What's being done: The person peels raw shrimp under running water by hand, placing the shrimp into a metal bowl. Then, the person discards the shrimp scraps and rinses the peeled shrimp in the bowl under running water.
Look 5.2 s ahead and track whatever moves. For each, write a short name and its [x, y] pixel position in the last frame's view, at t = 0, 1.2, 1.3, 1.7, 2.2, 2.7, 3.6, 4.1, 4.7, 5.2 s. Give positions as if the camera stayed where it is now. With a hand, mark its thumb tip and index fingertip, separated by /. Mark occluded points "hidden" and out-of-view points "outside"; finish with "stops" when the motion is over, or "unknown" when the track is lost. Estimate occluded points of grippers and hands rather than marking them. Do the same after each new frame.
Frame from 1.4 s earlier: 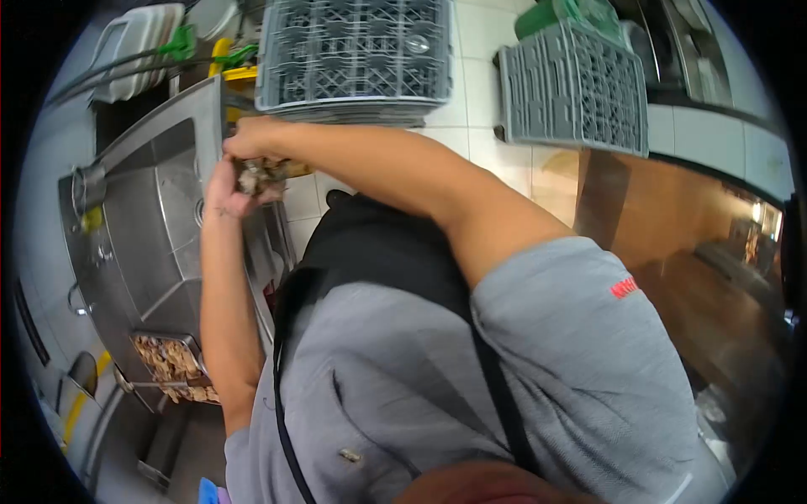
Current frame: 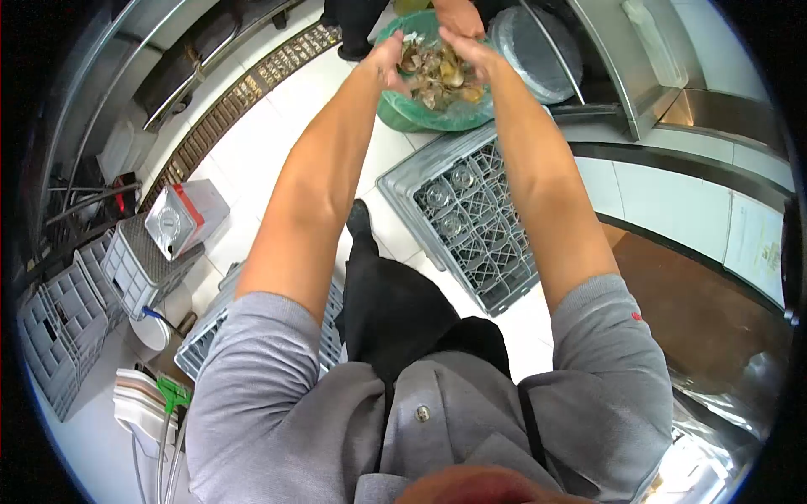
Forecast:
left hand: [401, 31]/[404, 52] outside [338, 503]/outside [337, 501]/[333, 503] [338, 500]/[334, 501] [337, 500]/[334, 500] [343, 498]/[342, 500] [344, 481]/[343, 485] outside outside
right hand: [436, 41]/[439, 52] [291, 498]/[288, 494] [286, 495]/[283, 492] [289, 457]/[286, 454] [308, 456]/[308, 455] [287, 460]/[286, 458] [365, 418]/[366, 414] [418, 240]/[418, 240] [257, 464]/[252, 462] outside

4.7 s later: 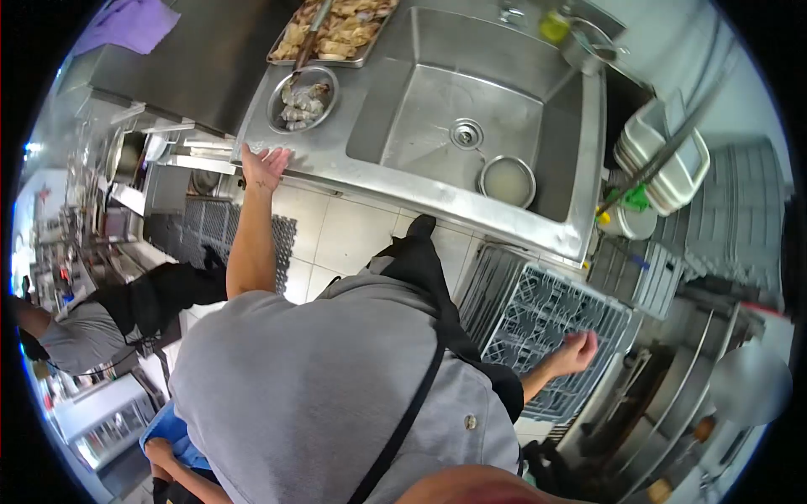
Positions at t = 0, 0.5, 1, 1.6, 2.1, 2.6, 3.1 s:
metal bowl of peeled shrimp: [304, 100] [337, 113] [443, 59] [466, 48] [479, 52] [464, 44] [513, 84]
curved chrome faucet spout: [587, 66] [587, 66] outside outside outside outside hidden
chrome tap handle: [511, 15] [516, 13] [528, 11] [528, 11] [528, 11] hidden hidden
left hand: [253, 141]/[270, 149] [314, 139]/[310, 140] [426, 70]/[426, 69] [448, 46]/[448, 47] [492, 11]/[499, 13] [479, 46]/[471, 34] [522, 74]/[521, 71]
right hand: [584, 335]/[589, 332] [513, 29]/[517, 22] outside [499, 35]/[505, 39] [490, 67]/[493, 67] [478, 52]/[488, 52] [483, 61]/[486, 58]

